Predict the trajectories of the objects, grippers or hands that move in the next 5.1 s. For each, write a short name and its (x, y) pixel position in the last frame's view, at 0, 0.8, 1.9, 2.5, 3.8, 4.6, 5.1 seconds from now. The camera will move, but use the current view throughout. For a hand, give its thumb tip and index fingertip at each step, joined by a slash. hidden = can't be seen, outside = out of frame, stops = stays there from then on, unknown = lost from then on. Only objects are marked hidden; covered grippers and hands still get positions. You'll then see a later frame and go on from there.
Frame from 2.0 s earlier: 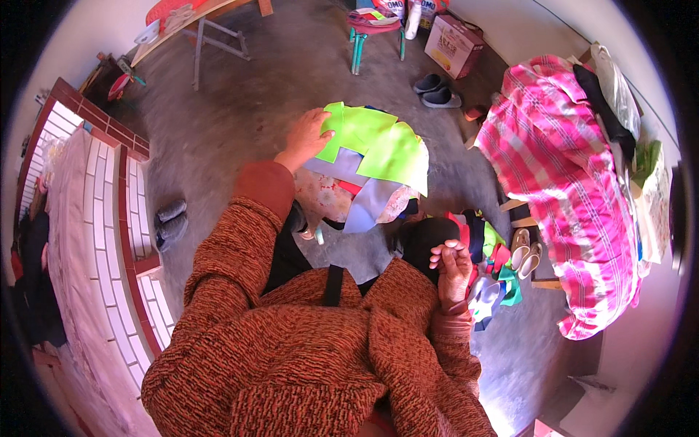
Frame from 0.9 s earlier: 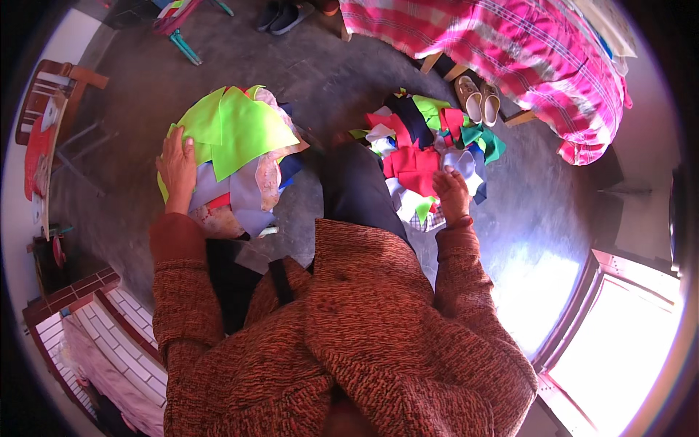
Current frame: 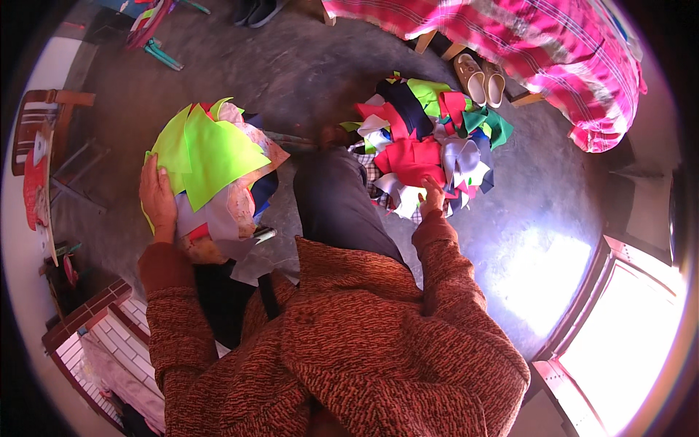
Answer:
red fabric piece: (421, 166) (398, 181) (212, 227) (225, 210) (236, 201) stops
left hand: (161, 170)/(154, 155) (157, 171)/(138, 159) (210, 229)/(181, 210) (215, 224)/(192, 212) (232, 219)/(218, 202) stops
right hand: (423, 180)/(426, 175) (424, 169)/(431, 158) (248, 215)/(232, 203) (264, 204)/(246, 192) (406, 184)/(406, 174) (399, 166)/(407, 155) (381, 187)/(390, 165)

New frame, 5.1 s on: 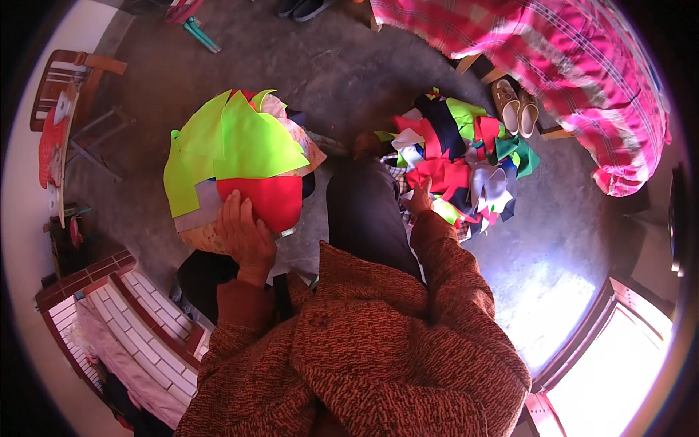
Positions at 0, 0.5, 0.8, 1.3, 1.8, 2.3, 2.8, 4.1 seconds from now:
red fabric piece: (440, 175) (435, 172) (448, 178) (412, 203) (300, 255) (203, 225) (200, 227) (194, 229)
left hand: (259, 218)/(247, 198) (260, 217)/(248, 196) (261, 214)/(249, 194) (261, 217)/(246, 197) (300, 268)/(323, 228) (208, 221)/(195, 209) (200, 226)/(175, 217) (215, 246)/(186, 241)
right hand: (404, 200)/(416, 180) (433, 184)/(441, 175) (465, 183)/(471, 177) (443, 194)/(454, 167) (323, 250)/(323, 231) (382, 191)/(387, 170) (393, 186)/(395, 173) (392, 187)/(395, 176)

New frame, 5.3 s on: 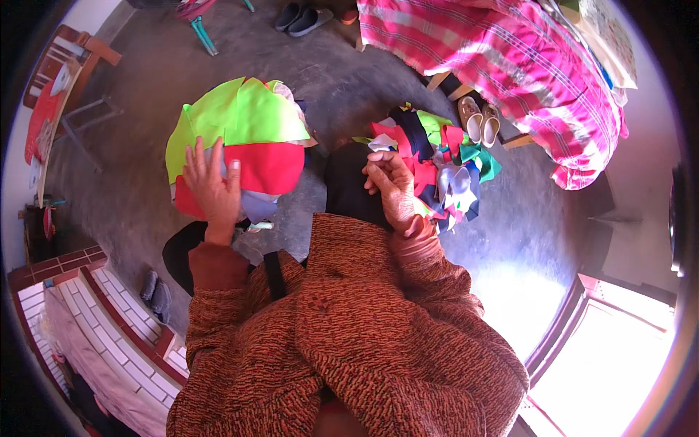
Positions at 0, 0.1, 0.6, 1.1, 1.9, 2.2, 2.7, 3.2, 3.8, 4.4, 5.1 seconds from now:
red fabric piece: (423, 173) (423, 173) (423, 173) (423, 173) (413, 169) (408, 164) (396, 127) (238, 119) (252, 109) stops
left hand: (235, 162)/(217, 140) (250, 161)/(233, 138) (248, 165)/(235, 139) (249, 167)/(233, 143) (250, 168)/(235, 144) (249, 168)/(236, 143) (256, 164)/(239, 140) (262, 158)/(244, 137) (262, 157)/(244, 134) (257, 160)/(249, 138) (251, 161)/(246, 138)
right hand: (372, 167)/(371, 157) (382, 166)/(381, 157) (418, 191)/(418, 186) (398, 179)/(392, 166) (396, 180)/(392, 173) (415, 171)/(416, 168) (420, 121)/(410, 123) (272, 86)/(266, 79) (272, 99)/(276, 70) (250, 128)/(245, 106) (290, 125)/(295, 93)

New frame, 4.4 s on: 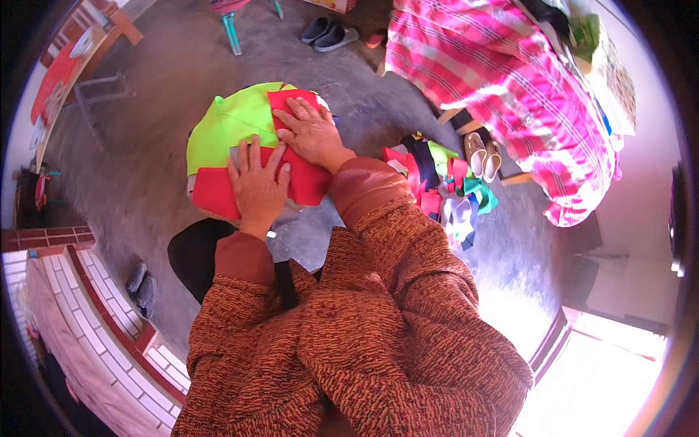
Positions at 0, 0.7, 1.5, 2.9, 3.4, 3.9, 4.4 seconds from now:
long gray fabric piece with writing: (459, 215) (459, 215) (452, 215) (311, 120) (266, 122) (285, 192) (230, 150)
left hand: (285, 166)/(280, 143) (278, 165)/(277, 142) (272, 167)/(273, 144) (327, 205)/(287, 142) (352, 211)/(313, 145) (245, 164)/(244, 144) (172, 118)/(190, 82)
right hand: (282, 133)/(279, 110) (325, 137)/(333, 107) (420, 229)/(430, 223) (419, 121)/(437, 102) (317, 163)/(357, 118) (468, 147)/(476, 121) (330, 192)/(321, 157)

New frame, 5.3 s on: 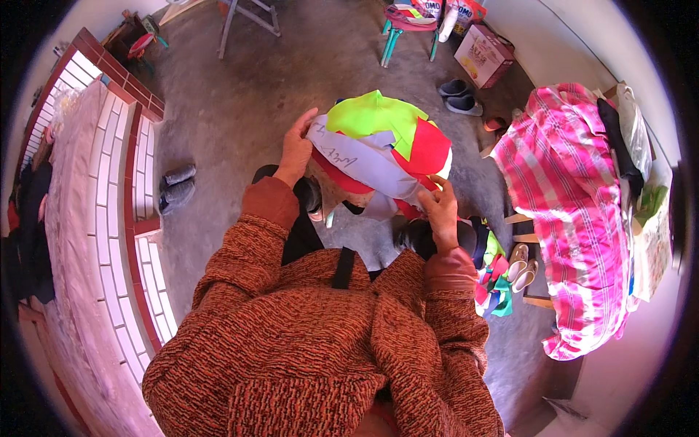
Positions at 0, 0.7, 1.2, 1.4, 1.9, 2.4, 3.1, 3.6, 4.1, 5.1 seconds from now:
long gray fabric piece with writing: (367, 164) (368, 169) (375, 175) stops
left hand: (318, 134)/(318, 110) (363, 160)/(364, 136) (366, 168)/(367, 144) (368, 169)/(369, 143) (373, 168)/(372, 143) (369, 169)/(368, 144) (395, 131)/(389, 111) stops
right hand: (421, 194)/(430, 177) (371, 197)/(380, 165) (369, 202)/(379, 170) (372, 201)/(381, 168) (388, 158)/(403, 129) (379, 160)/(397, 132) stops

